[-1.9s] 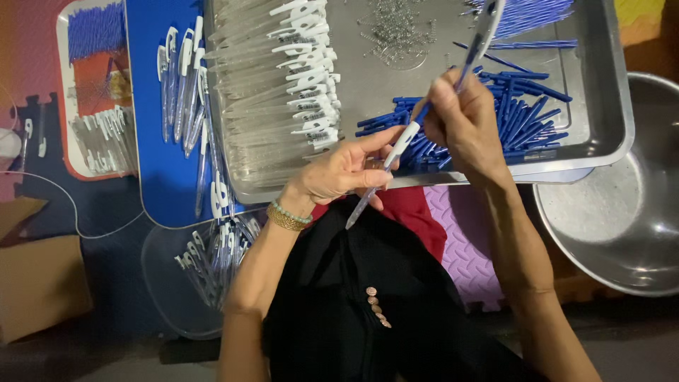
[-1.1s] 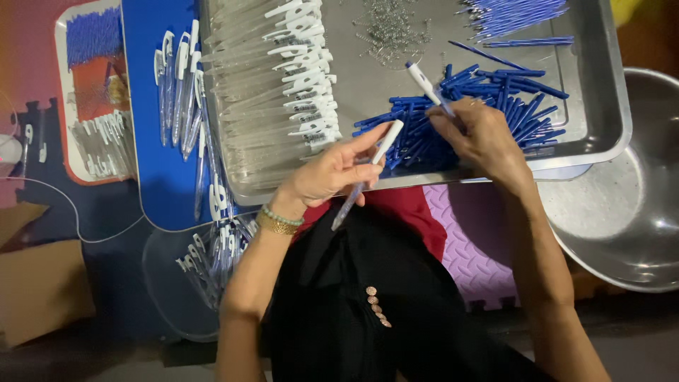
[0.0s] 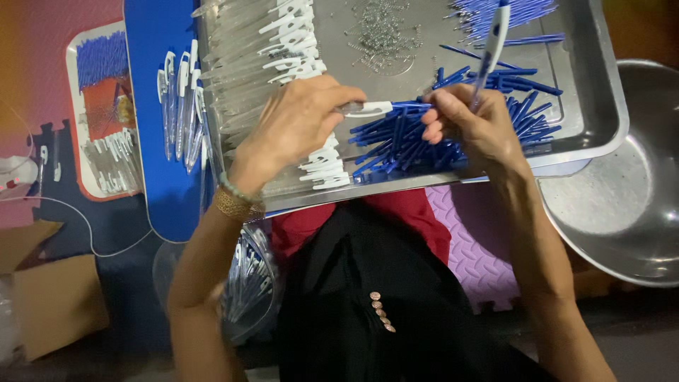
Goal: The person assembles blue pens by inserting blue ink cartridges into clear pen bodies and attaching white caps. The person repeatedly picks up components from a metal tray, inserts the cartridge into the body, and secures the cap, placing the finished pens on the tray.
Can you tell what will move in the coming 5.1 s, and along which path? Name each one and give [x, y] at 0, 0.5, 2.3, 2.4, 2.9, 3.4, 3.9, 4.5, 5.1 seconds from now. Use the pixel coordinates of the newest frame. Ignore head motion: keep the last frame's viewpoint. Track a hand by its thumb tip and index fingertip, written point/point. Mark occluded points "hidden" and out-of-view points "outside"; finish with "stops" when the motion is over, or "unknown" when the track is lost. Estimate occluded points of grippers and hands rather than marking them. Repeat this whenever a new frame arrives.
assembled clear pen with white clip and blue button: [487, 62] [558, 30] [420, 17] [401, 36] [395, 49] [399, 44] [400, 39] [404, 36] [399, 41]
clear pen body with white clip: [337, 110] [326, 108] outside outside hidden hidden hidden hidden outside
thin blue ink cartridge: [408, 105] [476, 54] hidden hidden hidden hidden hidden hidden hidden
clear pen body with white clip: [164, 114] [164, 114] [164, 114] [164, 114] [164, 114] [164, 114] hidden hidden [167, 98]
left hand: [341, 115]/[363, 98] [333, 113]/[352, 90] outside [254, 19]/outside [245, 65]/[234, 44] [214, 17]/outside outside/[226, 15] [165, 57]/[143, 41] [177, 98]/[160, 85]
right hand: [437, 98]/[425, 101] [510, 56]/[500, 60] [404, 36]/[397, 36] [403, 42]/[410, 65] [402, 58]/[396, 53] [393, 52]/[403, 65] [394, 53]/[392, 52] [391, 50]/[389, 47] [393, 55]/[400, 60]

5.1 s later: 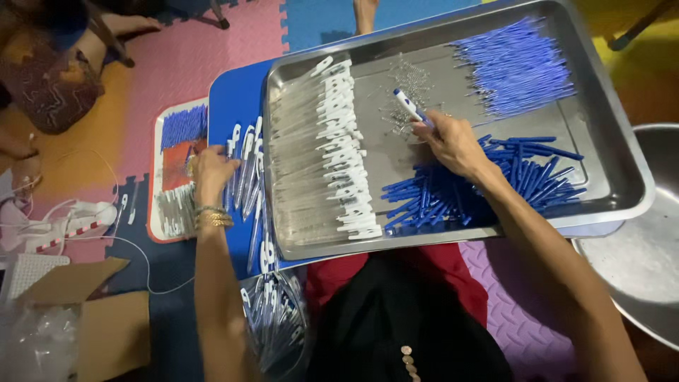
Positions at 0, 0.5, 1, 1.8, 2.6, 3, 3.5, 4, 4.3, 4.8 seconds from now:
assembled clear pen with white clip and blue button: [420, 117] [420, 114] [493, 110] [452, 133] [444, 126] [449, 130] [453, 133] [451, 153] [442, 171] [463, 134]
clear pen body with white clip: [230, 161] [209, 166] [332, 131] [357, 151] [355, 155] [356, 153] [362, 153] [363, 156] stops
left hand: [236, 161]/[224, 150] [221, 152]/[210, 145] [331, 111]/[341, 93] [364, 130]/[376, 129] [360, 128]/[376, 123] [361, 130]/[379, 127] [367, 132]/[375, 131] [372, 130]/[378, 133] [374, 131]/[380, 135] [371, 131]/[388, 132]
right hand: [415, 128]/[422, 132] [414, 126]/[416, 126] [454, 92]/[428, 125] [381, 133]/[393, 124] [384, 124]/[394, 125] [385, 129]/[396, 129] [374, 135]/[385, 129] [384, 140]/[388, 137] [386, 143]/[390, 143] [399, 129]/[408, 134]

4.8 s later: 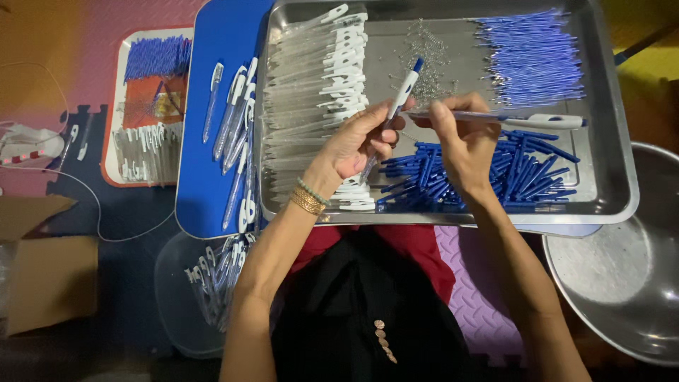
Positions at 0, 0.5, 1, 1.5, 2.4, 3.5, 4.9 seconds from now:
assembled clear pen with white clip and blue button: [496, 119] [487, 129] [526, 106] [474, 61] [546, 42] [497, 118] [570, 50]
clear pen body with white clip: [386, 127] [391, 129] [391, 126] [391, 137] [380, 149] [380, 143] [381, 154]
dark blue pen plunger tube: [417, 66] [421, 71] [419, 73] [433, 98] [468, 87] [481, 130] hidden
thin blue ink cartridge: hidden hidden hidden hidden [432, 108] [429, 99] [490, 91]
left hand: [392, 100]/[407, 104] [396, 106]/[402, 108] [400, 103]/[410, 100] [411, 118]/[423, 109] [410, 132]/[422, 109] [402, 117]/[418, 104] [409, 130]/[425, 131]
right hand: [430, 102]/[434, 110] [412, 107]/[417, 109] [452, 93]/[441, 96] [437, 90]/[425, 90] [502, 57]/[482, 76] [483, 141]/[485, 141] [545, 61]/[539, 67]

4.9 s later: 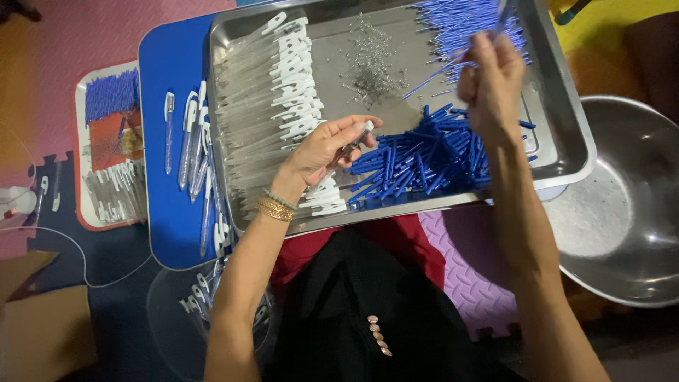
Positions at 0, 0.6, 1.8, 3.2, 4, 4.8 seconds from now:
assembled clear pen with white clip and blue button: [501, 23] [530, 34] [395, 71] [423, 29] hidden [469, 59]
clear pen body with white clip: [342, 156] [343, 151] [340, 113] [400, 149] [402, 150] [406, 147]
left hand: [364, 128]/[381, 125] [362, 130]/[372, 117] [367, 131]/[358, 113] [429, 160]/[428, 135] [428, 153]/[425, 126] [445, 121]/[447, 109]
right hand: [480, 38]/[476, 44] [524, 48]/[525, 44] [398, 83]/[410, 84] [404, 41]/[401, 45] [416, 35]/[416, 37] [472, 74]/[470, 75]

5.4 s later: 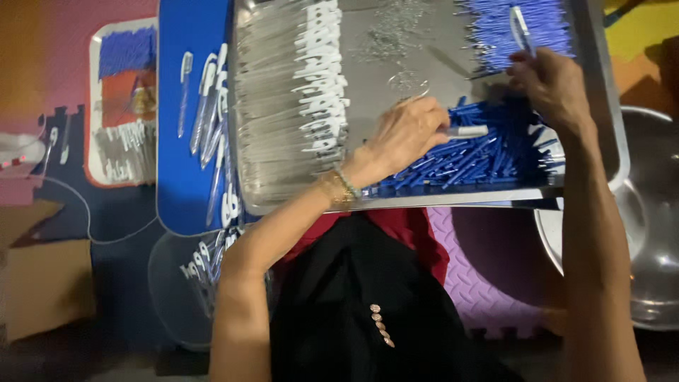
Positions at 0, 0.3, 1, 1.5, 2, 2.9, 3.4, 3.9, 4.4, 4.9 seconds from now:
assembled clear pen with white clip and blue button: [527, 45] [530, 45] [505, 50] [507, 57] [506, 60] [515, 51] [509, 61] [520, 57] [495, 85] [503, 107]
clear pen body with white clip: [435, 134] [281, 87] outside outside hidden hidden hidden hidden hidden hidden
clear pen body with white clip: [203, 104] [203, 104] [203, 104] [203, 104] [203, 104] [203, 104] [206, 97] [190, 104] [346, 111] [395, 127]
dark blue pen plunger tube: hidden hidden hidden hidden hidden hidden hidden hidden [346, 37] [411, 61]
left hand: [444, 139]/[440, 128] [314, 96]/[314, 83] outside outside outside [208, 17]/outside [218, 97]/[202, 86] [192, 88]/[191, 88] [349, 106]/[356, 88] [399, 125]/[409, 106]
right hand: [515, 67]/[510, 60] [518, 65]/[514, 59] [507, 75]/[505, 68] [499, 74]/[498, 72] [498, 76]/[495, 72] [502, 66]/[501, 71] [503, 76]/[503, 82] [505, 70]/[505, 72] [478, 76]/[452, 95] [434, 107]/[447, 103]

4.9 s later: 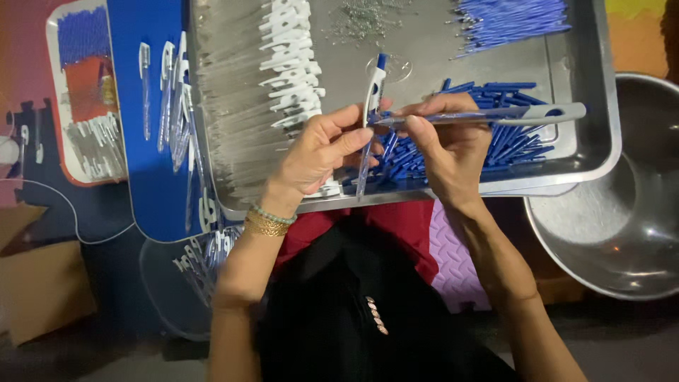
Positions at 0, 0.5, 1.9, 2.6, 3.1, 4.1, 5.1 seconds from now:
assembled clear pen with white clip and blue button: [480, 117] [491, 135] [473, 142] [520, 64] [481, 105] [468, 96] [544, 78]
clear pen body with white clip: [369, 133] [376, 149] [368, 146] [368, 159] [360, 146] [389, 98] [358, 98]
dark blue pen plunger tube: [382, 62] [397, 82] [402, 87] [454, 97] hidden hidden hidden
left hand: [372, 134]/[383, 109] [386, 151]/[393, 118] [376, 150]/[383, 121] [379, 166]/[398, 124] [381, 150]/[395, 124] [403, 104]/[395, 107] [370, 111]/[404, 89]
right hand: [406, 117]/[421, 111] [410, 128]/[427, 125] [431, 126]/[412, 132] [487, 66]/[473, 80] [459, 128]/[460, 127] [441, 97]/[416, 105] [495, 98]/[480, 104]

